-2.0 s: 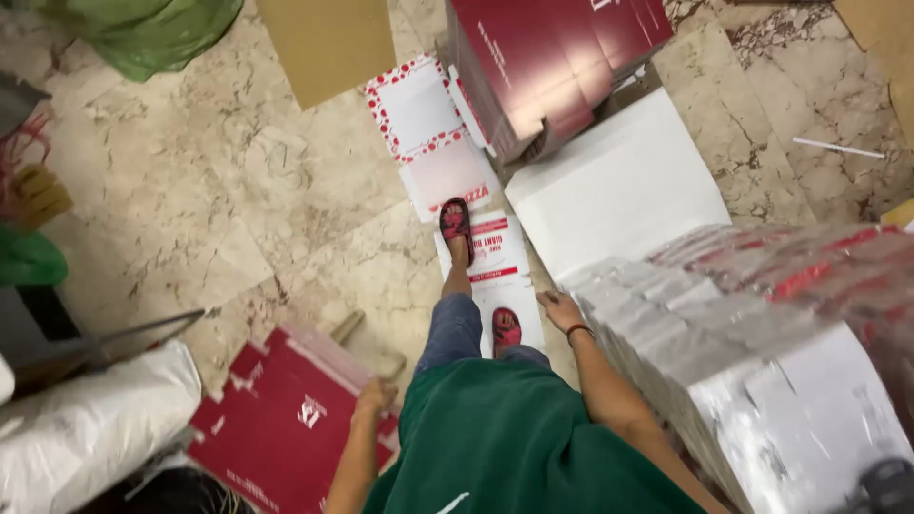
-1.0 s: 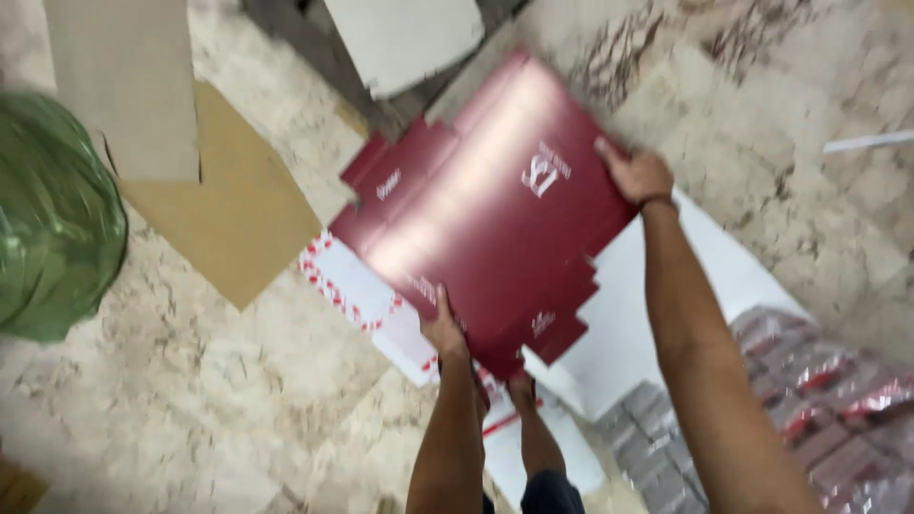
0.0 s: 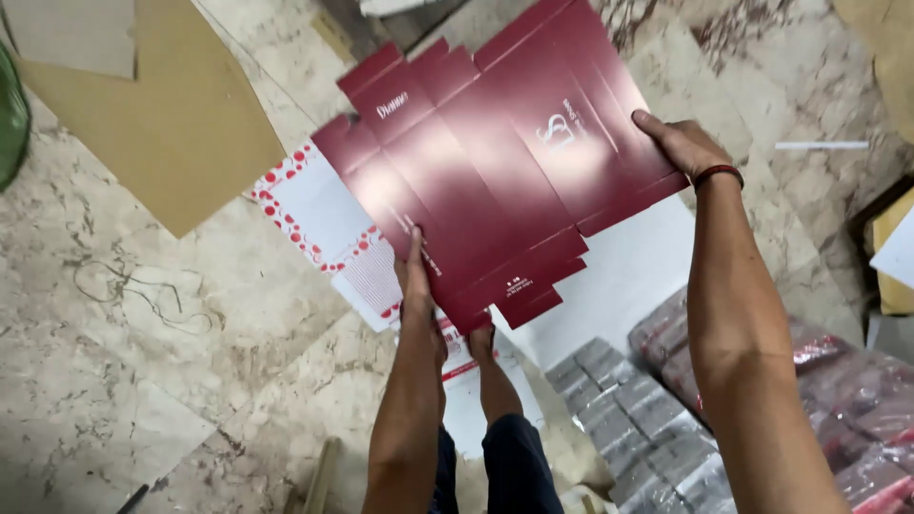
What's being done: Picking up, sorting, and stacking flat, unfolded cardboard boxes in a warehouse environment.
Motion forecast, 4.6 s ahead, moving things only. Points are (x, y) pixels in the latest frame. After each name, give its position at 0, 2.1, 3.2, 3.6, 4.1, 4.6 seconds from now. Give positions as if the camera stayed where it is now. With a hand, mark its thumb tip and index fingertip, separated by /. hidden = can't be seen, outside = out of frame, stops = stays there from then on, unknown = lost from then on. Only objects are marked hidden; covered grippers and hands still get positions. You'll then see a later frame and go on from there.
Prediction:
stack of flat maroon boxes: (493, 164) outside outside outside outside outside
left hand: (421, 213)/(406, 227) outside outside outside outside outside
right hand: (627, 114)/(649, 140) outside outside outside outside outside

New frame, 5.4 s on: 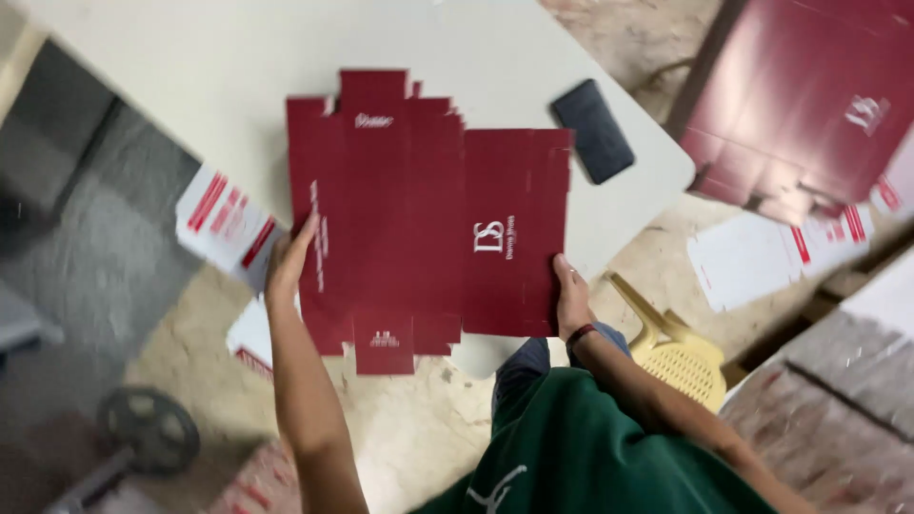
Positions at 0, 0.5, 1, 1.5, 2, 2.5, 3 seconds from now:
stack of flat maroon boxes: (421, 228) (452, 252) (875, 221) hidden hidden hidden hidden
left hand: (317, 210)/(309, 220) (395, 291)/(335, 298) (884, 202)/(881, 167) outside outside outside outside
right hand: (550, 249)/(547, 255) (712, 247)/(694, 260) outside/(913, 372) outside outside outside outside

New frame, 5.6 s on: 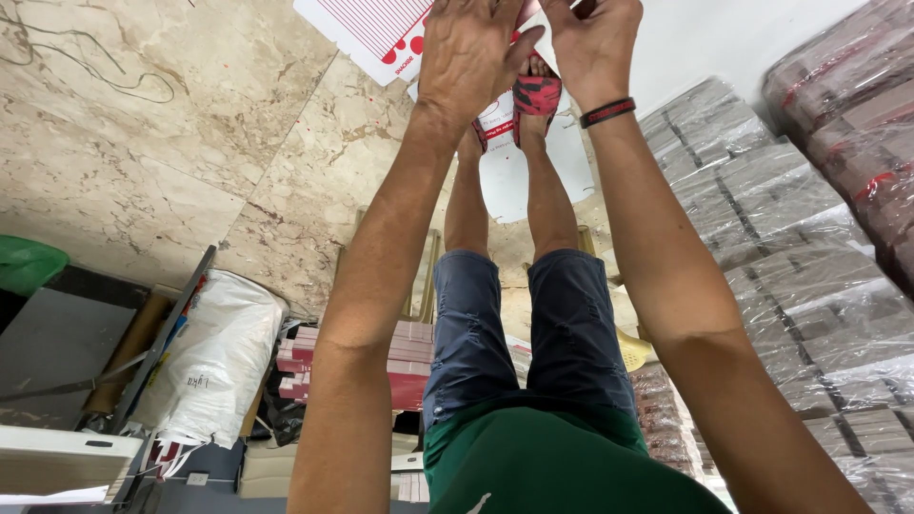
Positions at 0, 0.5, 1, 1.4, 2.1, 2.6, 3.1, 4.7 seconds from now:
single flat maroon box: hidden hidden (509, 10) (570, 8) outside outside outside outside
right hand: outside/(579, 23) outside (582, 9)/(541, 43) (849, 32)/outside outside outside outside outside

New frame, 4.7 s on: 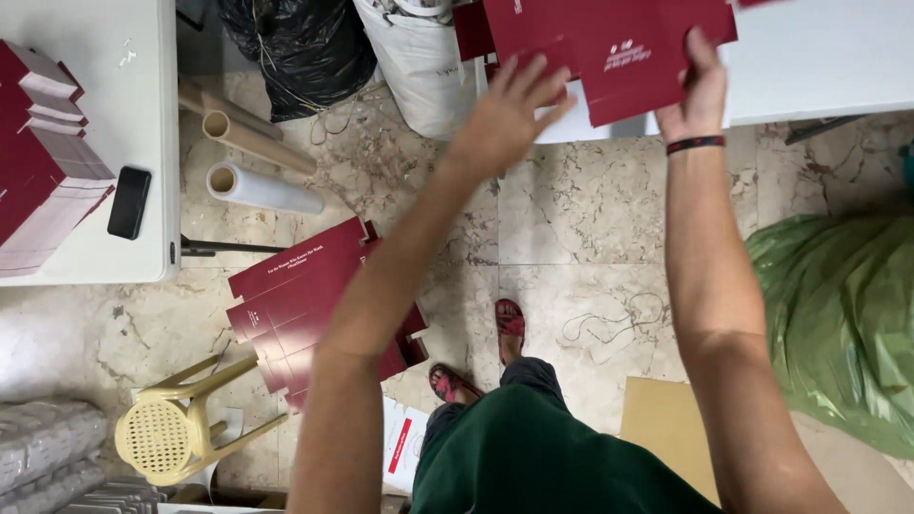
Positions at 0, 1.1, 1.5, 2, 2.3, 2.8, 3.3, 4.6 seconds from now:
stack of flat maroon boxes: (36, 157) (36, 157) (36, 157) (36, 157) (36, 157) (36, 157) (36, 157) outside
single flat maroon box: (607, 36) (617, 51) hidden hidden hidden hidden hidden hidden
right hand: (688, 30)/(681, 17) (594, 328)/(597, 351) (490, 403)/(505, 403) (358, 384)/(376, 377) (271, 368)/(285, 367) (202, 346)/(220, 347) (100, 283)/(142, 273) (32, 216)/(51, 219)

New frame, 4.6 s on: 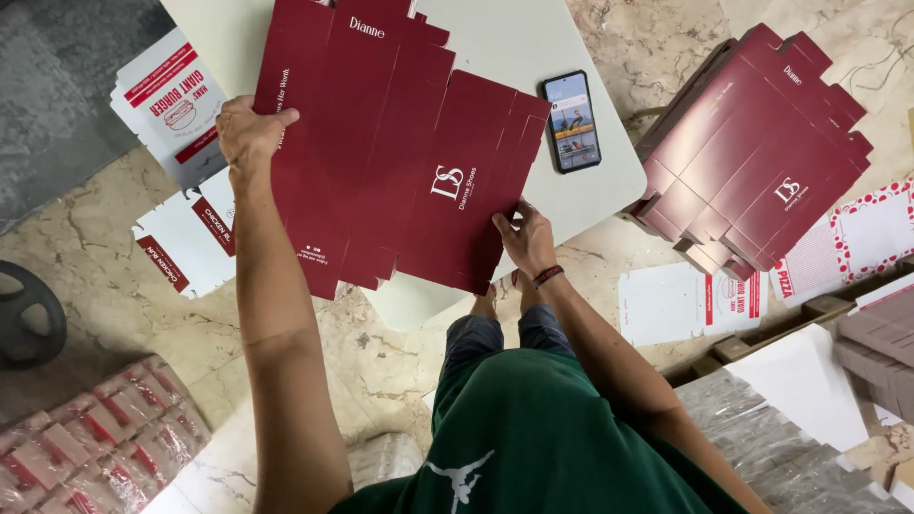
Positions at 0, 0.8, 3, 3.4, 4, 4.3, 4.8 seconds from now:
stack of flat maroon boxes: (393, 150) (389, 150) (507, 405) (496, 422) (480, 446) (477, 435) (485, 467)
left hand: (295, 114)/(250, 102) (290, 102)/(237, 86) (462, 463)/(453, 489) unknown
right hand: (496, 214)/(500, 212) (500, 213)/(509, 215) (576, 370)/(596, 371) (618, 387)/(644, 338) (594, 406)/(620, 376) (586, 450)/(601, 418) (571, 460)/(593, 426)

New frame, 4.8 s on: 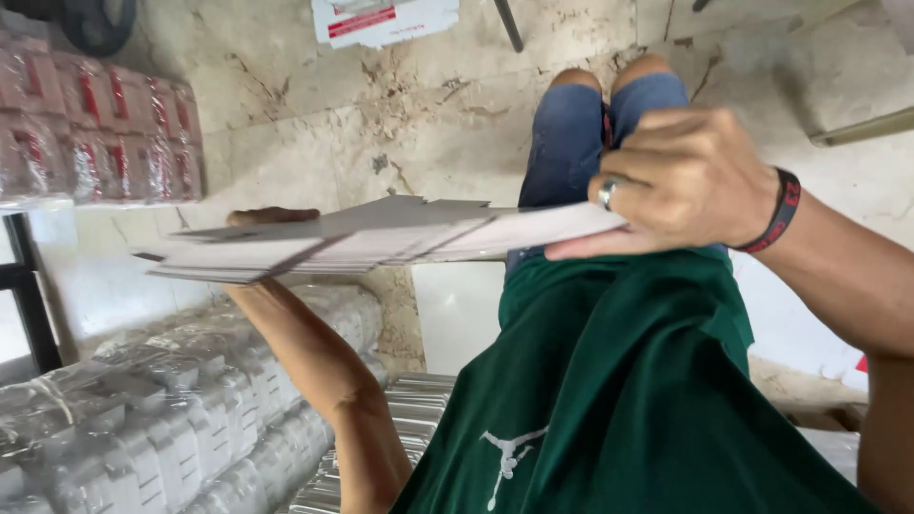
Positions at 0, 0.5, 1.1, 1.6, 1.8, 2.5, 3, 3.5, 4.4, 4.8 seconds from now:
stack of flat maroon boxes: (393, 240) (383, 171) (493, 187) (526, 145) (536, 153) (532, 155) (537, 158) (520, 161) (520, 164) (514, 169)
left hand: (279, 223)/(287, 213) (475, 284)/(450, 184) (481, 200)/(445, 223) (432, 95)/(413, 152) (432, 105)/(413, 164) (421, 114)/(407, 173) (414, 119)/(409, 164) (384, 143)/(395, 180) (386, 146)/(394, 181) (380, 156)/(391, 191)
right hand: (547, 260)/(637, 200) (542, 230)/(641, 179) (715, 288)/(663, 207) (714, 200)/(682, 150) (712, 189)/(686, 155) (710, 189)/(673, 167) (700, 189)/(662, 173) (690, 211)/(649, 197) (667, 171)/(648, 85) (653, 137)/(664, 90)

